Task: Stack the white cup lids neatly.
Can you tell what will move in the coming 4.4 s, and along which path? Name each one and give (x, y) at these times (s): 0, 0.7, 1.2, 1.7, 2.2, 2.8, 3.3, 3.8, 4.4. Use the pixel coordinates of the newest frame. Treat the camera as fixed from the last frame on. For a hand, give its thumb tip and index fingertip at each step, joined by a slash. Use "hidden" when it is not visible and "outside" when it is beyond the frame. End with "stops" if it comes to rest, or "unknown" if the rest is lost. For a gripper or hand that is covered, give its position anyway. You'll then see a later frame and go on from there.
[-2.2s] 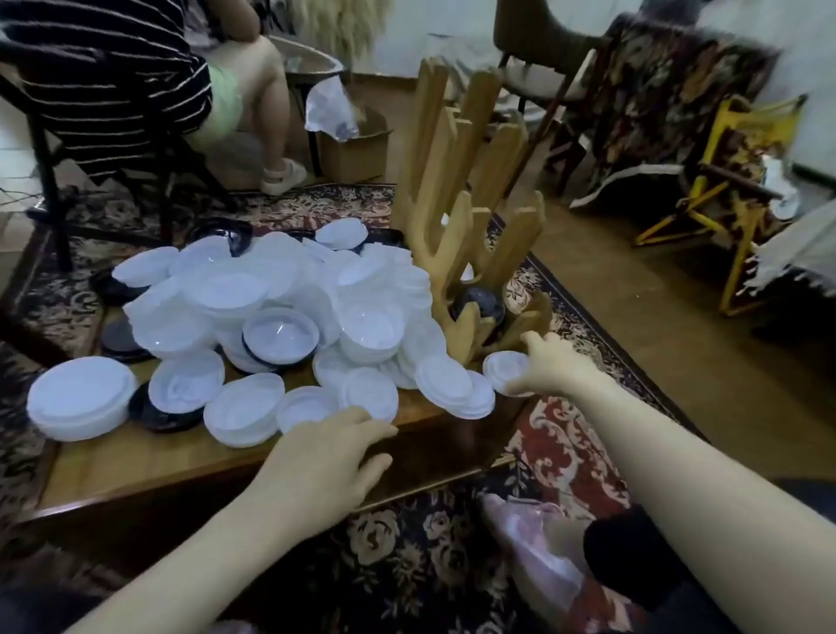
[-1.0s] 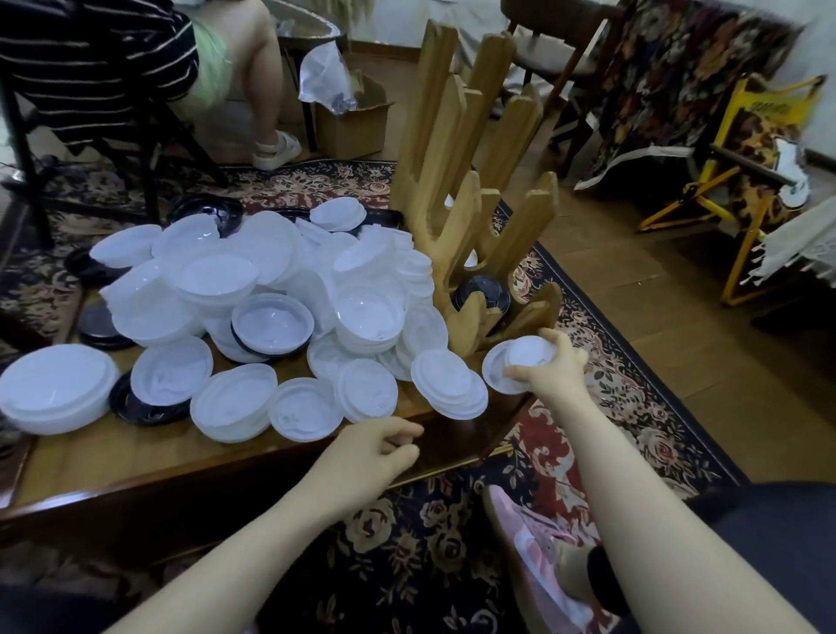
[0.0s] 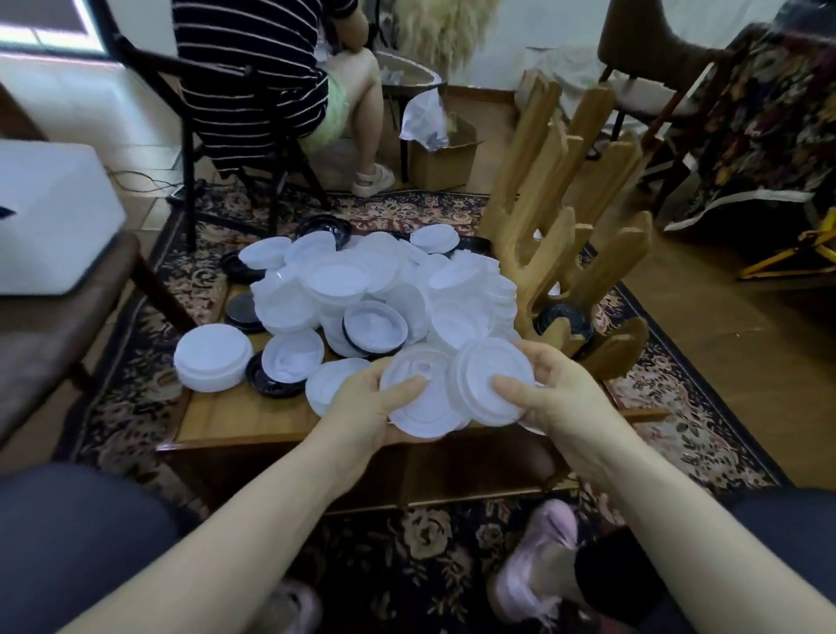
stack of white cup lids: (460, 386) (427, 370) (422, 363) (430, 359) (426, 356) (420, 403) (418, 403) (432, 415) (433, 414)
white cup lid: (525, 390) (525, 390) (525, 390) (525, 390) (525, 390) (525, 390) (522, 393) (458, 396) (461, 393)
left hand: (421, 375)/(428, 360) (410, 378)/(411, 351) (392, 348)/(405, 347) (401, 353)/(418, 347) (389, 352)/(415, 349) (418, 399)/(421, 385) (416, 390)/(410, 360) (418, 380)/(430, 377) (413, 370)/(431, 370)
right hand: (487, 378)/(495, 345) (451, 352)/(417, 345) (445, 356)/(442, 357) (447, 354)/(464, 330) (448, 352)/(459, 359) (432, 404)/(442, 396) (496, 394)/(542, 382) (464, 440)/(451, 351) (449, 436)/(442, 351)

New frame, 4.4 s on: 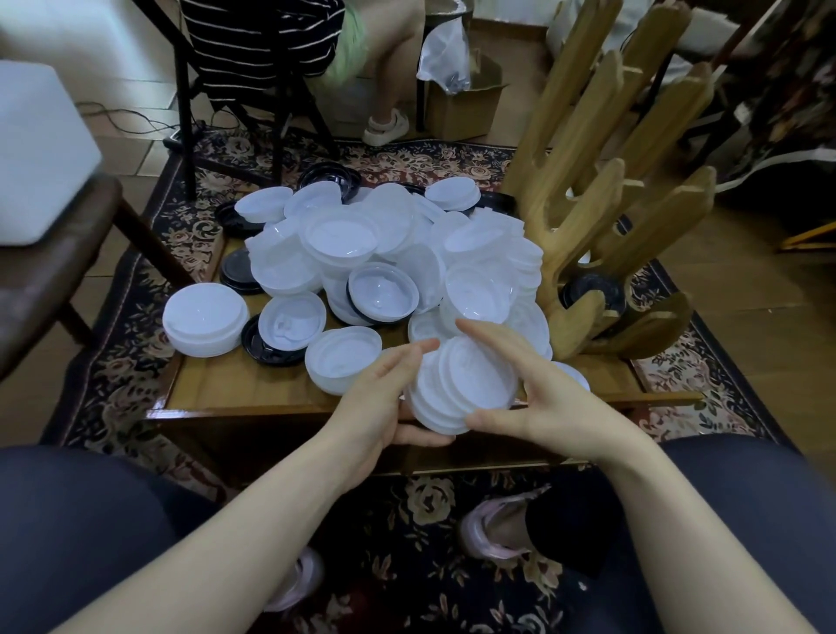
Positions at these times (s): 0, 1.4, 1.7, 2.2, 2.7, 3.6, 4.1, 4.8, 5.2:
stack of white cup lids: (445, 395) (433, 382) (434, 388) (447, 396) (455, 399) (382, 390) (404, 386) (429, 378) (433, 379)
white cup lid: (567, 380) (550, 386) (541, 386) (466, 382) (459, 389) hidden hidden hidden hidden
white cup lid: (463, 380) (463, 380) (463, 380) hidden hidden (459, 371) (465, 364) (451, 372) (432, 371)
left hand: (425, 345)/(445, 345) (435, 375)/(431, 336) (438, 375)/(432, 344) (435, 356)/(448, 345) (454, 377)/(454, 345) (385, 377)/(372, 340) (410, 374)/(396, 336) (417, 354)/(423, 326) (436, 369)/(427, 334)
right hand: (463, 421)/(459, 326) (521, 390)/(574, 369) (518, 413)/(544, 339) (474, 428)/(452, 337) (458, 436)/(441, 345) (445, 394)/(474, 335) (446, 392)/(481, 317) (462, 347)/(469, 366) (454, 354)/(465, 370)

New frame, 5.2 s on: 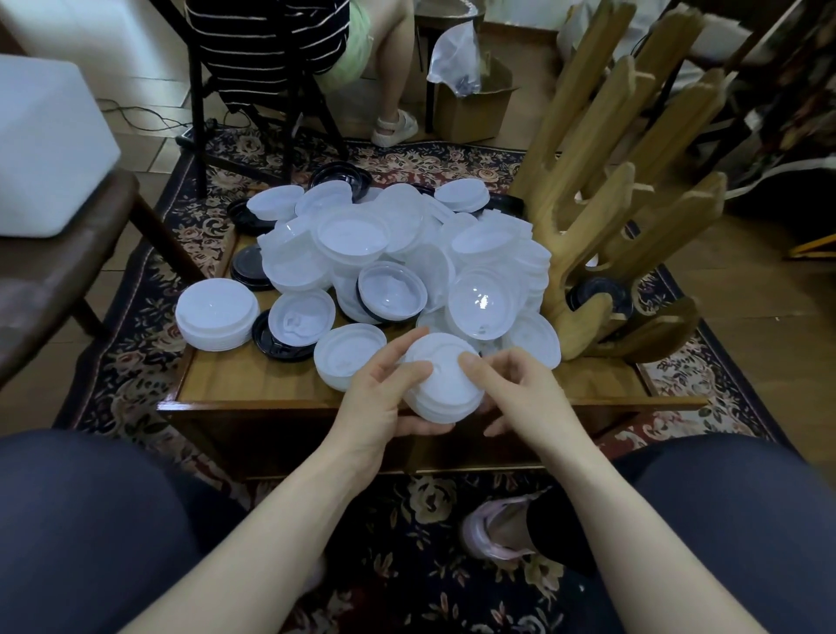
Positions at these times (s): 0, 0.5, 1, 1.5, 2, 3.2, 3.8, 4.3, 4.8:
white cup lid: (533, 340) (533, 340) (529, 342) (528, 340) (559, 312) (454, 379) hidden hidden hidden
white cup lid: hidden hidden hidden hidden (530, 345) (530, 345) (526, 346) (579, 319) (483, 370)
left hand: (444, 367)/(436, 333) (435, 375)/(429, 330) (431, 361)/(424, 328) (442, 368)/(436, 331) (443, 366)/(436, 331) (463, 370)/(452, 337) (426, 355)/(423, 323) (429, 354)/(430, 330) (437, 356)/(438, 326)
right hand: (462, 353)/(472, 369) (488, 344)/(485, 345) (529, 355)/(529, 349) (517, 343)/(522, 345) (586, 314)/(576, 317) (441, 428)/(455, 342) (519, 365)/(522, 358) (591, 320)/(590, 325) (516, 359)/(496, 357)

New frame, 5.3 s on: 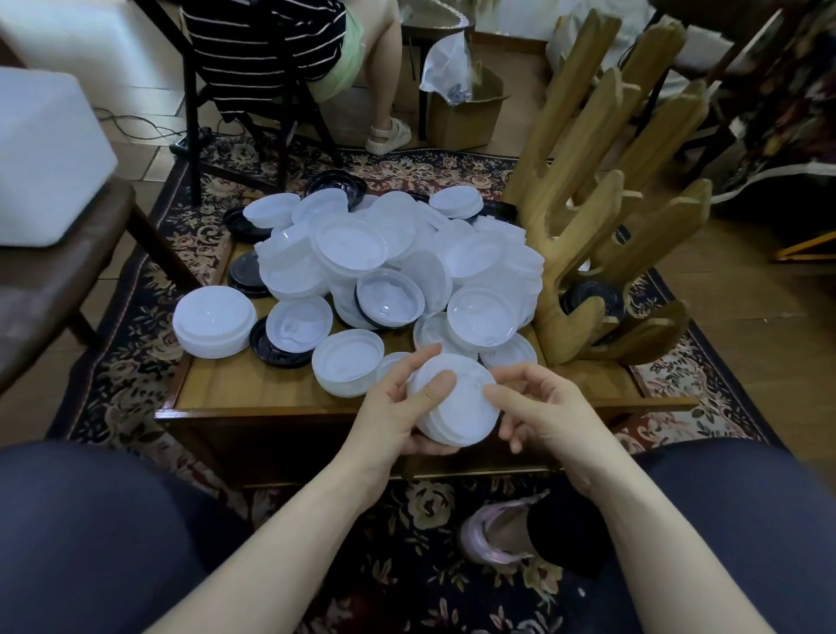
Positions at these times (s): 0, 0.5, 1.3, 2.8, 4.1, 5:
stack of white cup lids: (453, 400) (440, 401) (438, 391) (408, 380) (414, 384) (425, 389)
white cup lid: (508, 354) (506, 355) (524, 365) hidden hidden hidden
white cup lid: hidden hidden hidden (479, 329) (491, 340) (497, 342)
left hand: (459, 371)/(448, 349) (434, 373)/(432, 346) (429, 363)/(430, 343) (399, 357)/(398, 339) (410, 362)/(407, 343) (423, 367)/(416, 347)
right hand: (482, 389)/(479, 382) (504, 380)/(504, 362) (552, 345)/(540, 348) (498, 359)/(502, 329) (509, 341)/(505, 343) (513, 343)/(519, 343)

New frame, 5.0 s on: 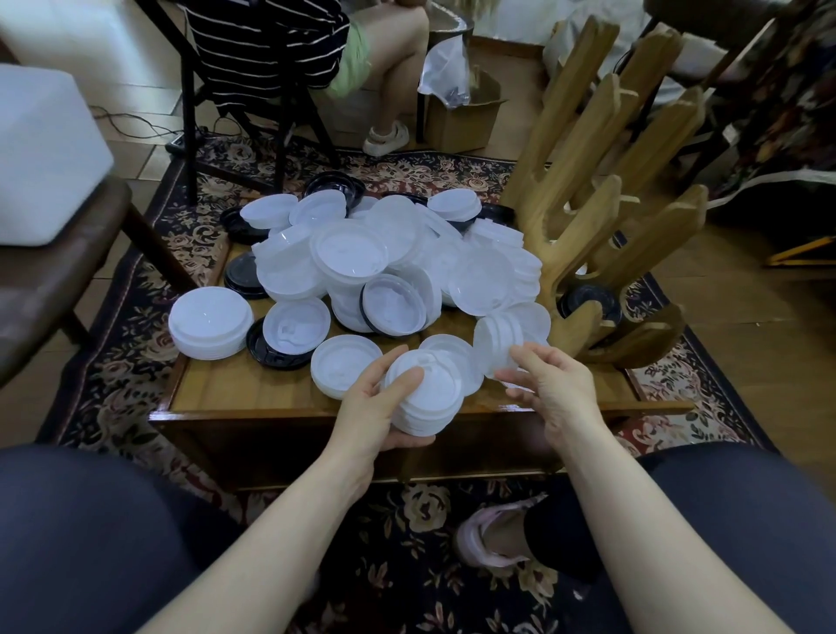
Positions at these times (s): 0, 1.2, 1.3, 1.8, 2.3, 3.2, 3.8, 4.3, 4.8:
stack of white cup lids: (423, 392) (432, 391) (431, 385) (426, 392) (335, 414) (389, 411) (391, 415) (400, 415) (379, 416)
white cup lid: (495, 345) (452, 367) (432, 376) hidden hidden hidden hidden hidden hidden
white cup lid: (451, 363) (451, 363) (451, 363) (451, 363) (442, 362) (440, 356) (444, 369) (426, 372) (345, 457)
left hand: (421, 370)/(414, 349) (415, 350)/(426, 338) (426, 356)/(428, 342) (419, 368)/(421, 342) (324, 392)/(320, 355) (381, 400)/(370, 364) (384, 409)/(373, 369) (380, 392)/(376, 364) (340, 380)/(358, 365)
right hand: (511, 346)/(517, 346) (470, 363)/(472, 378) (463, 367)/(469, 379) (453, 376)/(441, 364) (447, 397)/(450, 375) (439, 364)/(469, 320) (474, 358)/(477, 342) (469, 345)/(477, 346) (406, 454)/(393, 417)

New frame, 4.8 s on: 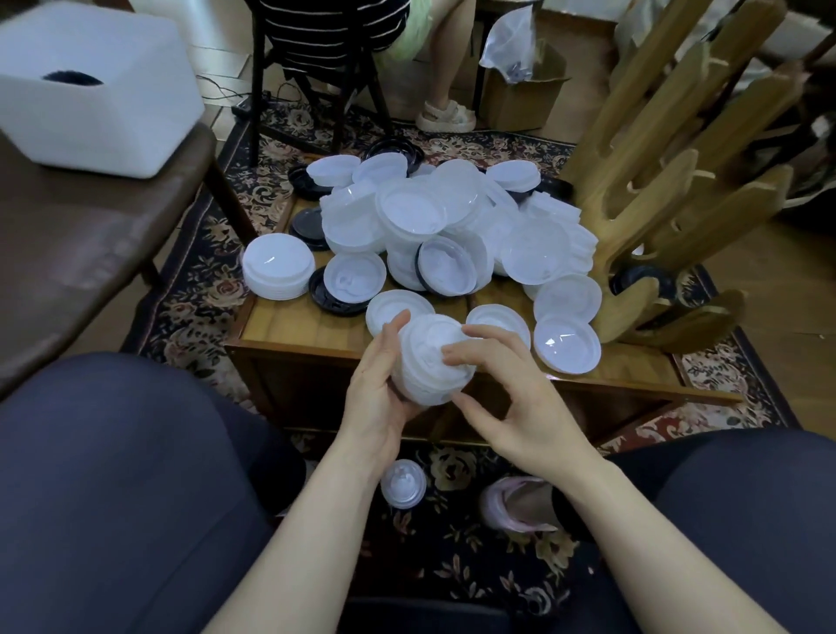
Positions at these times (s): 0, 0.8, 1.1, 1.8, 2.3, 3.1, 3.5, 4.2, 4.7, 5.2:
stack of white cup lids: (432, 359) (350, 297) (357, 294) (352, 300) (351, 288) (432, 324) (436, 367) (431, 352) (432, 344) (440, 346)
white cup lid: (404, 484) (400, 480) (402, 484) (399, 466) (397, 401) (461, 311) (438, 361) hidden hidden hidden
left hand: (400, 322)/(414, 313) (360, 282)/(376, 260) (363, 276)/(378, 255) (353, 277)/(367, 256) (354, 259)/(353, 225) (433, 289)/(431, 265) (433, 332)/(440, 317) (415, 310)/(428, 316) (415, 302)/(431, 314) (425, 307)/(438, 311)
right hand: (455, 396)/(447, 360) (409, 501)/(395, 476) (422, 530)/(410, 520) (414, 499)/(397, 488) (458, 412)/(422, 415) (480, 324)/(486, 322) (450, 364)/(455, 359) (479, 338)/(484, 325) (500, 349)/(501, 359) (494, 322)/(508, 295)

